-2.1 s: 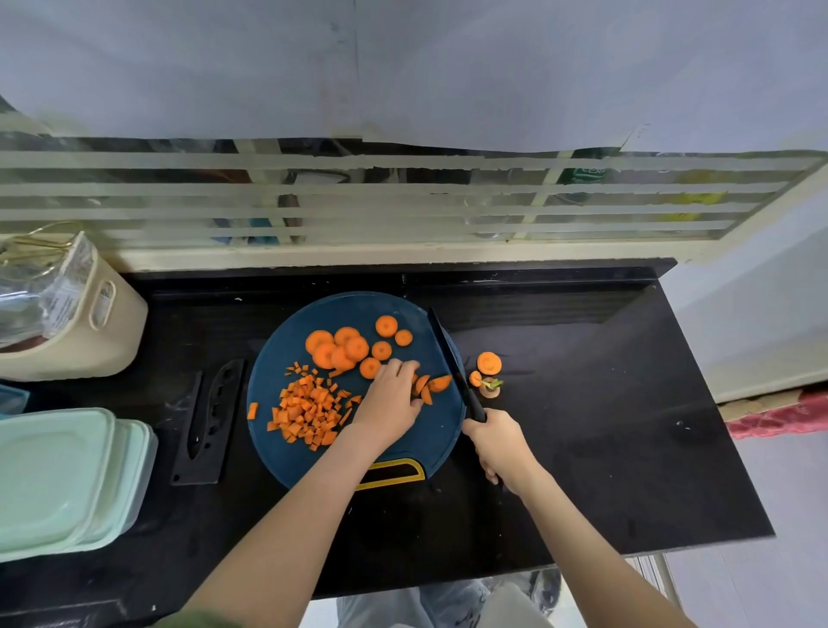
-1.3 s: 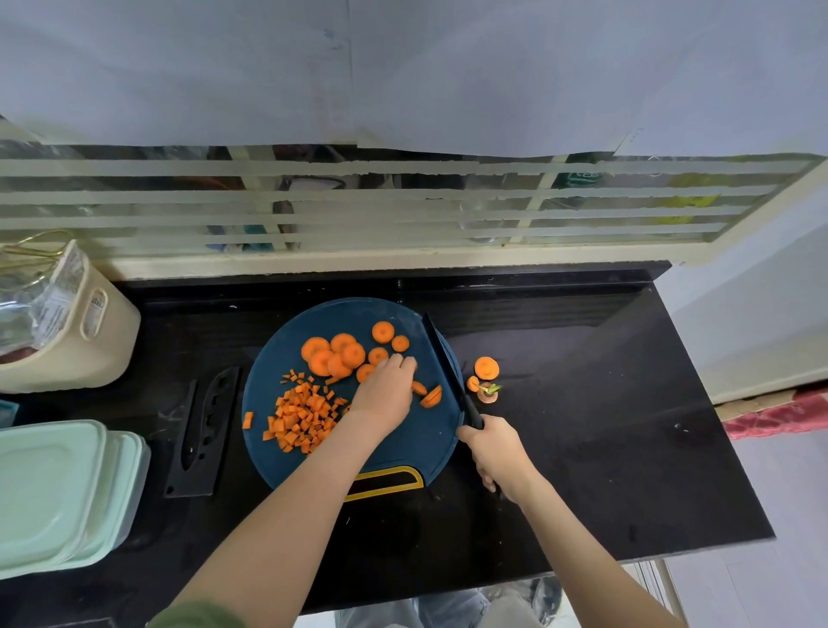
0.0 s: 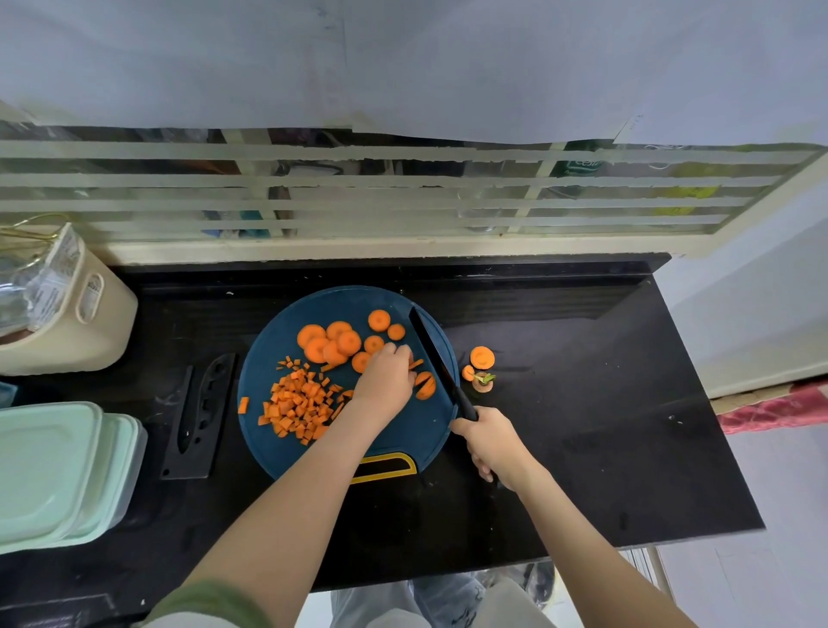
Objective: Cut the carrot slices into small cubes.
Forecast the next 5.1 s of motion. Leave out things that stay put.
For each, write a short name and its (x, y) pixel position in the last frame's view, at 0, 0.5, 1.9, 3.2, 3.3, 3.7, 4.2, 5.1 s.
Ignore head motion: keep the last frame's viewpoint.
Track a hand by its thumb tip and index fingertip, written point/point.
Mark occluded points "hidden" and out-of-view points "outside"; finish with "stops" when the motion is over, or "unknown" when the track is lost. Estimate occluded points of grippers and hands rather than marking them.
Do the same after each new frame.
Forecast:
black kitchen knife: (445, 373) (442, 378) (446, 377) (438, 386) (438, 386) (434, 384) (437, 368) (427, 384)
left hand: (411, 366)/(407, 356) (407, 387)/(404, 371) (426, 385)/(415, 360) (421, 385)/(416, 363) (421, 383)/(415, 364) (419, 384)/(412, 369) (409, 380)/(409, 365) (420, 347)/(416, 373)
right hand: (452, 424)/(453, 428) (453, 429)/(454, 433) (455, 430)/(457, 435) (443, 433)/(444, 441) (442, 435)/(444, 441) (436, 431)/(443, 434) (438, 419)/(440, 424) (431, 433)/(439, 435)

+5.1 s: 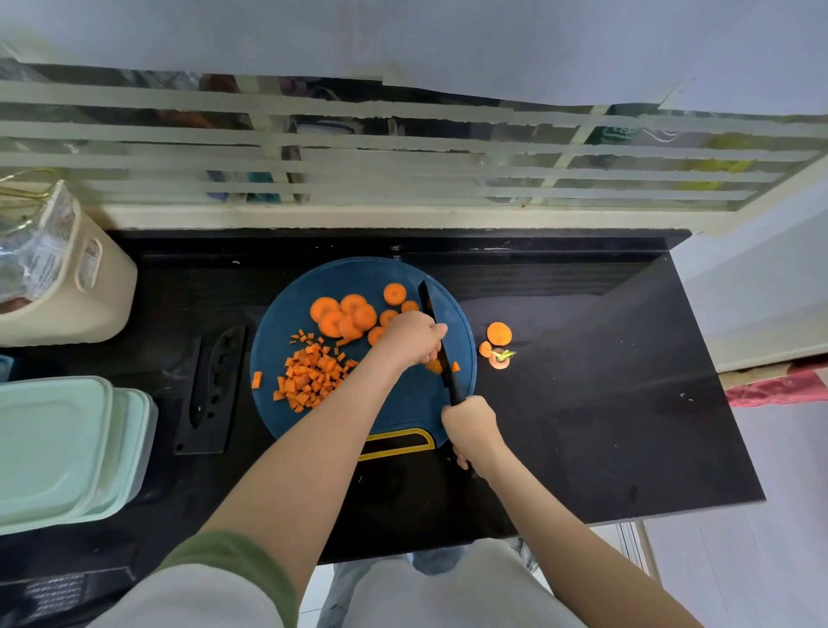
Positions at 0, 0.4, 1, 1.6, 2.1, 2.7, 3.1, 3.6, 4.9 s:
black kitchen knife: (444, 359) (457, 346) (444, 355) (437, 356) (437, 352) (437, 350) (461, 337) (433, 340) (375, 335)
bunch of cut carrot strips: (436, 361) (433, 355) (433, 355) (432, 358) (442, 350) (441, 350) (441, 353) (443, 343) (443, 343)
left hand: (439, 322)/(435, 348) (413, 312)/(418, 346) (390, 328)/(394, 354) (431, 360)/(414, 365) (431, 322)/(427, 342) (430, 322)/(424, 355) (435, 319)/(419, 333) (384, 334)/(393, 336) (310, 339)/(325, 314)
right hand: (447, 408)/(456, 410) (457, 396)/(455, 402) (446, 405)/(446, 411) (444, 410)/(444, 416) (440, 407)/(439, 414) (436, 404)/(436, 409) (447, 390)/(466, 398) (423, 391)/(447, 411) (398, 385)/(408, 397)

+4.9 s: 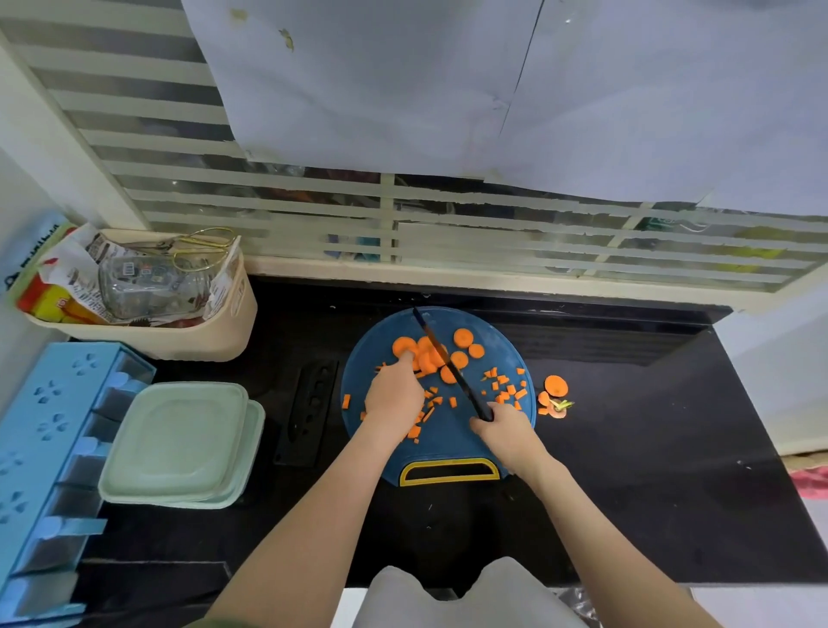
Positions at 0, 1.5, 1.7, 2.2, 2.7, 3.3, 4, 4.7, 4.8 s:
black kitchen knife: (457, 373) (498, 410) (534, 389) (559, 380) (547, 374) (529, 384) (582, 376) (567, 369) (573, 370)
bunch of cut carrot strips: (505, 387) (505, 387) (505, 387) (522, 393) (483, 408) (446, 413) (457, 419) stops
left hand: (401, 372)/(412, 352) (396, 365)/(397, 354) (449, 373)/(446, 359) (530, 390)/(523, 363) (483, 414)/(478, 398) (483, 440)/(482, 420) (525, 383)/(532, 369) (516, 407)/(510, 394) (540, 418)/(533, 407)
right hand: (474, 419)/(485, 430) (537, 444)/(546, 454) (551, 439)/(554, 449) (565, 428)/(563, 432) (547, 415)/(545, 417) (528, 426)/(525, 422) (572, 416)/(571, 422) (563, 408)/(559, 412) (569, 409)/(565, 414)

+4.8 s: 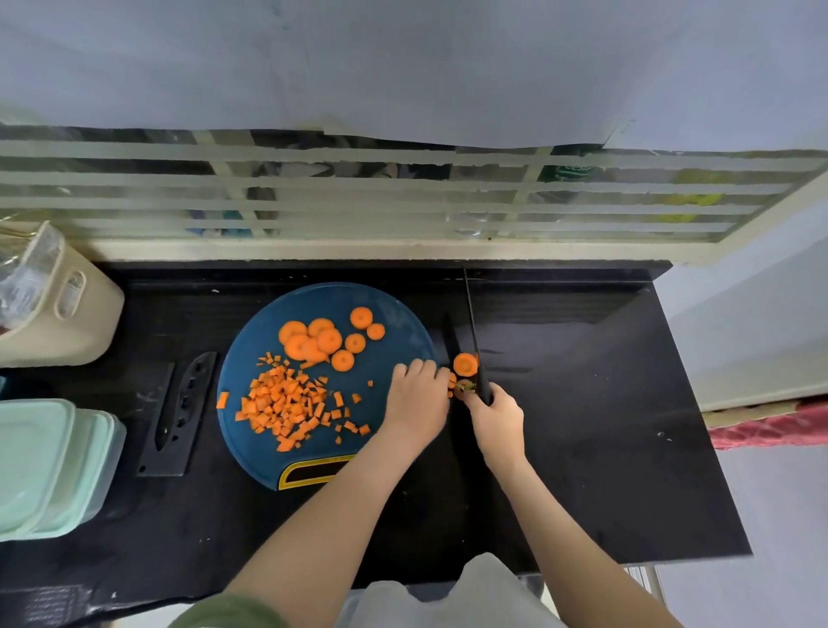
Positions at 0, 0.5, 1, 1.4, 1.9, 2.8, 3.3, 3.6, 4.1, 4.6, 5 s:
black kitchen knife: (476, 350) (476, 352) (460, 352) (412, 361) (406, 368) (417, 346) (426, 343) (430, 351) (440, 359) (429, 372) (416, 378)
round carrot slice: (343, 361) (343, 361) (343, 361) (343, 361) (343, 361) hidden hidden (401, 380) stops
round carrot slice: (354, 343) (354, 343) (354, 343) (354, 343) (354, 343) (354, 343) (354, 343) (354, 343) (355, 337) (403, 378) (403, 378)
left hand: (439, 404)/(433, 392) (437, 412)/(436, 398) (421, 410)/(415, 396) (349, 394)/(352, 362) (343, 407)/(352, 401) (350, 360)/(349, 332) (360, 354)/(364, 339) (393, 362)/(389, 355) (366, 340)/(358, 319) (400, 372)/(387, 368) (389, 372)/(387, 371)
right hand: (469, 392)/(465, 399) (467, 392)/(466, 403) (454, 398)/(452, 406) (411, 408)/(410, 409) (405, 411)/(404, 414) (413, 390)/(411, 390) (423, 386)/(420, 385) (427, 394)/(424, 393) (435, 400)/(435, 396) (424, 417)/(424, 416) (413, 422)/(414, 419)

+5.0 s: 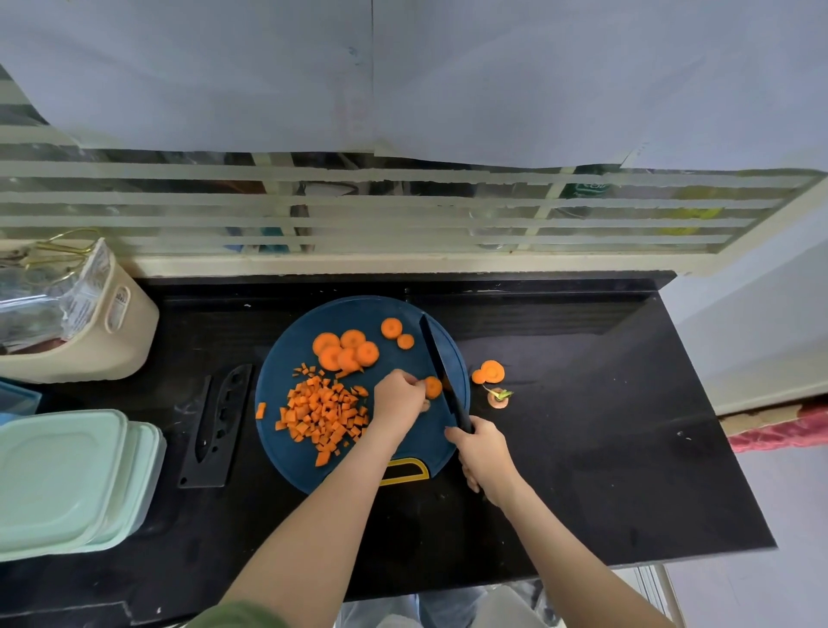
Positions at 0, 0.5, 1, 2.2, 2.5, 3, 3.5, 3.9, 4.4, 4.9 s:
black kitchen knife: (448, 385) (447, 379) (440, 382) (436, 372) (437, 381) (434, 382) (434, 372) (445, 361) (463, 365) (488, 383)
round carrot slice: (432, 388) (432, 388) (429, 388) (428, 390) (427, 389) (426, 388) (423, 390) (425, 388) (425, 388) (449, 391)
left hand: (419, 380)/(416, 380) (423, 383)/(419, 385) (422, 380)/(421, 390) (415, 388)/(423, 394) (412, 387)/(421, 393) (411, 389)/(420, 392) (412, 394)/(421, 398) (413, 346)/(431, 362) (409, 350)/(407, 374) (454, 392)/(442, 360)
right hand: (447, 426)/(447, 424) (440, 421)/(436, 429) (438, 427)/(443, 430) (432, 417)/(428, 423) (434, 430)/(429, 435) (432, 428)/(429, 434) (430, 419)/(430, 425) (435, 417)/(456, 433) (448, 411)/(467, 433) (476, 429)/(491, 447)

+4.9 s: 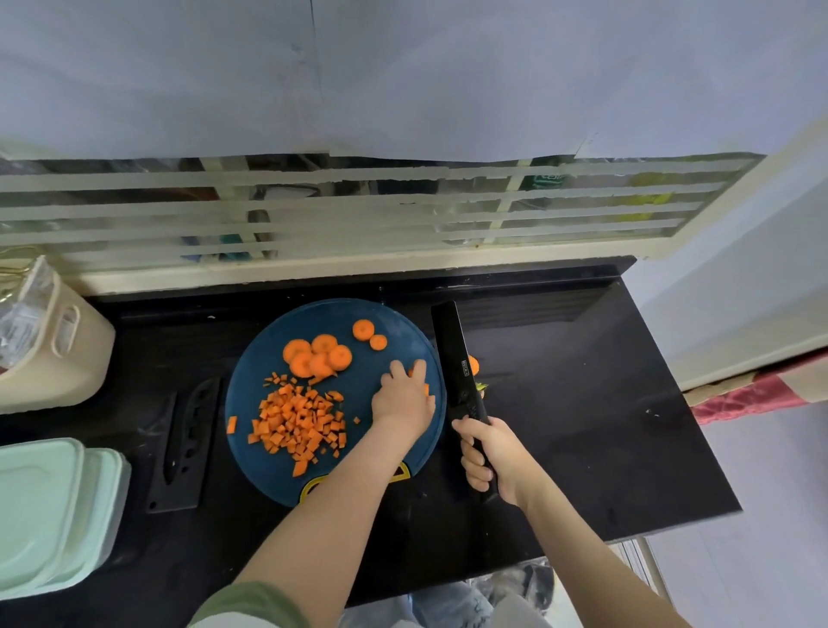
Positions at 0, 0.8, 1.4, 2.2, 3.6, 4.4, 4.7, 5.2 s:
black kitchen knife: (462, 378) (434, 385) (434, 391) (436, 390) (426, 388) (414, 378) (421, 379) (407, 376)
round carrot slice: (424, 390) (413, 394) (412, 397) (416, 399) (410, 401) (407, 399) (408, 404) (427, 390)
round carrot slice: (422, 383) (412, 384) (413, 389) (413, 389) (410, 390) (410, 374) (410, 374) (395, 374)
left hand: (430, 390)/(416, 359) (413, 396)/(410, 371) (415, 399)/(414, 369) (413, 397)/(399, 388) (401, 383)/(400, 386) (406, 401)/(399, 405) (403, 402)/(398, 407) (385, 364)/(393, 372)
right hand: (453, 425)/(469, 441) (440, 430)/(439, 434) (439, 443)/(440, 448) (436, 437)/(434, 444) (425, 441)/(422, 446) (420, 428)/(418, 435) (420, 427)/(418, 433) (410, 438)/(419, 441)

